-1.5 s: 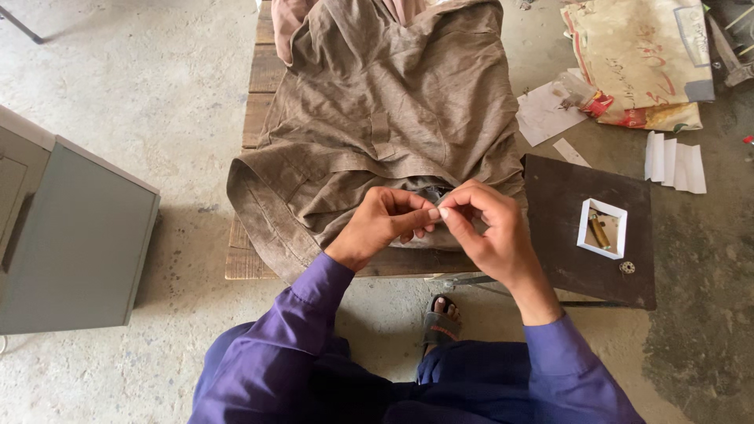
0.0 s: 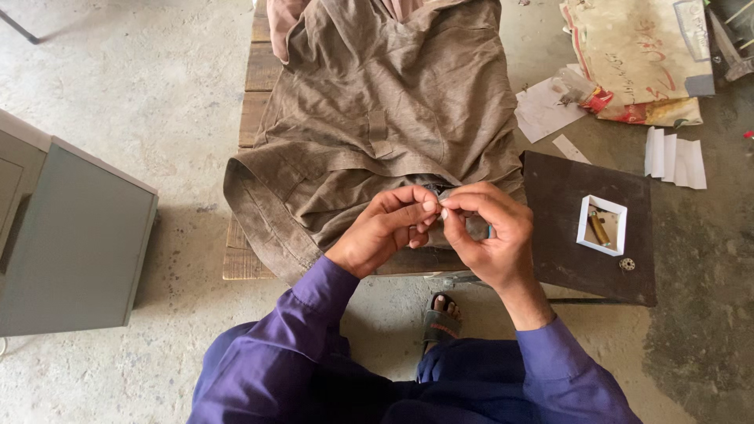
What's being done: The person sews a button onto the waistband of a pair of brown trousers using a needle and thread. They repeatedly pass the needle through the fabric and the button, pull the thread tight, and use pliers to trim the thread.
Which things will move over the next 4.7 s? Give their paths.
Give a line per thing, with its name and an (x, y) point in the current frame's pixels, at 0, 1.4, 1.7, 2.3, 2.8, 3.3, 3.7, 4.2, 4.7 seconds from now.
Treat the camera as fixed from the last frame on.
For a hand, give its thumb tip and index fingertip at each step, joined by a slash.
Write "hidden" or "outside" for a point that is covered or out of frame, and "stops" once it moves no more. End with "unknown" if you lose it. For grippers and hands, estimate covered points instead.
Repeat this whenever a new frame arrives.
left hand: (425, 204)/(431, 210) (433, 200)/(432, 201) (429, 200)/(439, 204) (436, 207)/(441, 202) (434, 205)/(438, 203) (435, 207)/(442, 200) (444, 206)/(447, 198) (435, 202)/(438, 200) (430, 199)/(437, 200)
right hand: (447, 210)/(448, 203) (443, 203)/(446, 201) (447, 200)/(458, 195) (446, 204)/(451, 195) (453, 203)/(457, 197) (455, 203)/(458, 198) (456, 200)/(460, 196) (481, 181)/(480, 179) (479, 222)/(509, 217)

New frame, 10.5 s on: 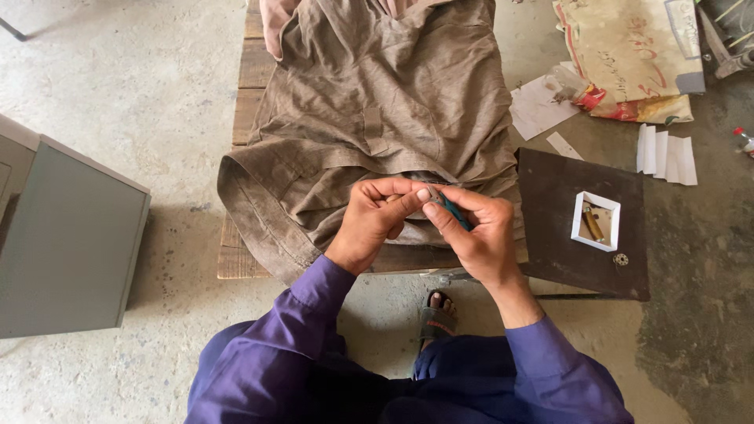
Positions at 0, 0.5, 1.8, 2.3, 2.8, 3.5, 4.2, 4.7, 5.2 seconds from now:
blue thread snips: (451, 208) (508, 203) hidden (487, 223) stops
sewing needle with thread: (425, 191) (427, 185) (426, 189) (443, 194) (419, 185) (403, 220) (393, 220) (382, 205) (390, 216)
left hand: (423, 194)/(432, 193) (413, 187)/(428, 189) (420, 189)/(429, 198) (428, 195)/(436, 203) (410, 189)/(411, 196) (395, 218)/(392, 215) (393, 223)/(388, 231) (375, 260)/(345, 238) (340, 231)/(349, 230)
right hand: (428, 207)/(426, 185) (536, 177)/(497, 173) (434, 197)/(432, 185) (490, 162)/(482, 168) (577, 149)/(568, 160) (517, 172)/(522, 164) (405, 227)/(394, 217) (388, 203)/(387, 196) (394, 217)/(397, 212)

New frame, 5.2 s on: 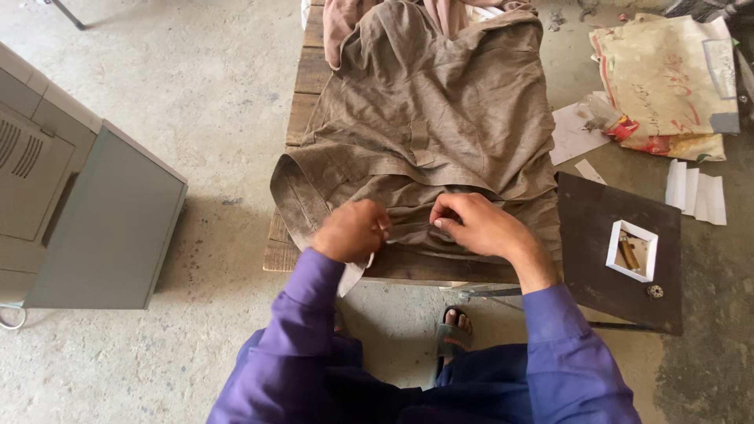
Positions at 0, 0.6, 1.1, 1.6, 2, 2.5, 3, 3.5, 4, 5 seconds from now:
sewing needle with thread: (431, 221) (428, 199) (425, 210) (431, 213) (429, 197) stops
left hand: (379, 232)/(387, 232) (359, 199)/(367, 197) (355, 273)/(353, 247) (323, 246)/(333, 232) (312, 200)/(304, 203) (323, 173)/(304, 181) (311, 200)/(297, 203) (335, 224)/(319, 227) (318, 225)/(321, 216) (321, 241)/(306, 232)
right hand: (435, 223)/(437, 219) (430, 197)/(433, 194) (434, 206)/(434, 202) (440, 209)/(438, 207) (434, 194)/(438, 192) (433, 199)/(433, 196) stops

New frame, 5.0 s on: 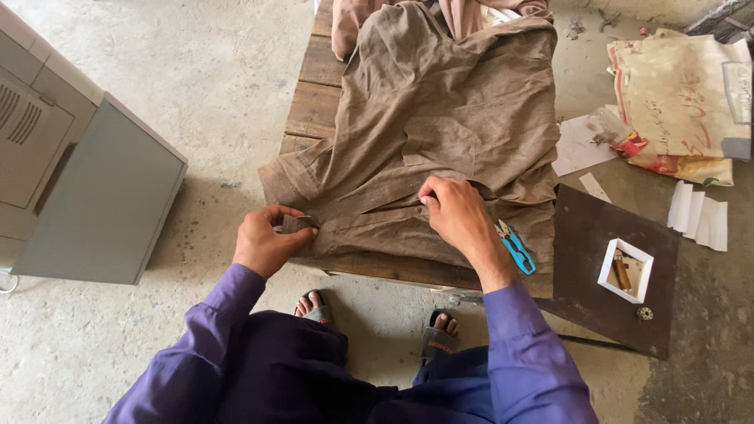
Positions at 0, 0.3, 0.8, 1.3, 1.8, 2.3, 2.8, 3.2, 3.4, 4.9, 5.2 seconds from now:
sewing needle with thread: (417, 200) (408, 200) (393, 220) (394, 211) (391, 209) (453, 209) (466, 235) (470, 236) (469, 236) (432, 233) (377, 253)
left hand: (309, 233)/(296, 222) (309, 231)/(298, 217) (307, 224)/(300, 211) (299, 216)/(295, 204) (287, 217)/(288, 202) (277, 218)/(281, 204) (272, 226)/(277, 205) (276, 238)/(283, 201) (276, 232)/(285, 200) (275, 225)/(279, 207) (277, 229)/(282, 212)
right hand: (424, 197)/(425, 194) (411, 198)/(414, 197) (404, 220)/(406, 215) (400, 208)/(402, 204) (396, 206)/(398, 205) (461, 205)/(461, 204) (477, 235)/(458, 204) (478, 236)/(482, 233) (477, 236)/(483, 234) (439, 234)/(428, 202) (396, 239)/(388, 239)

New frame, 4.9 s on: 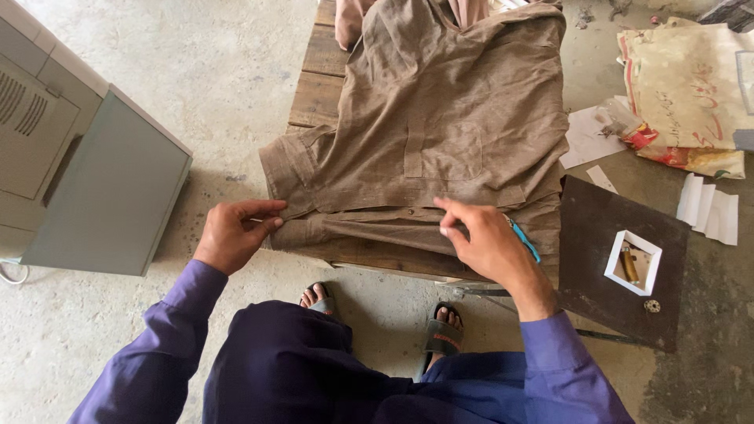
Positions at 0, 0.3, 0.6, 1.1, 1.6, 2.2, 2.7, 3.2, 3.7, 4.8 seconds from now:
sewing needle with thread: (436, 228) (380, 249) hidden hidden hidden (407, 205) (386, 200) (391, 218) stops
left hand: (279, 221)/(282, 202) (281, 224)/(285, 207) (282, 226)/(287, 211) (298, 205)/(309, 192) (374, 220)/(362, 214) (373, 217)/(369, 214) (384, 231)/(382, 228) (383, 225)/(388, 220) (376, 222)/(390, 219) (375, 223)/(388, 222)
right hand: (443, 229)/(432, 197) (399, 234)/(391, 235) (405, 247)/(389, 240) (406, 252)/(388, 239) (408, 249)/(385, 225) (411, 209)/(414, 204) (390, 198)/(387, 192) (399, 224)/(394, 219) (402, 228)/(395, 222) (402, 228)/(396, 225)

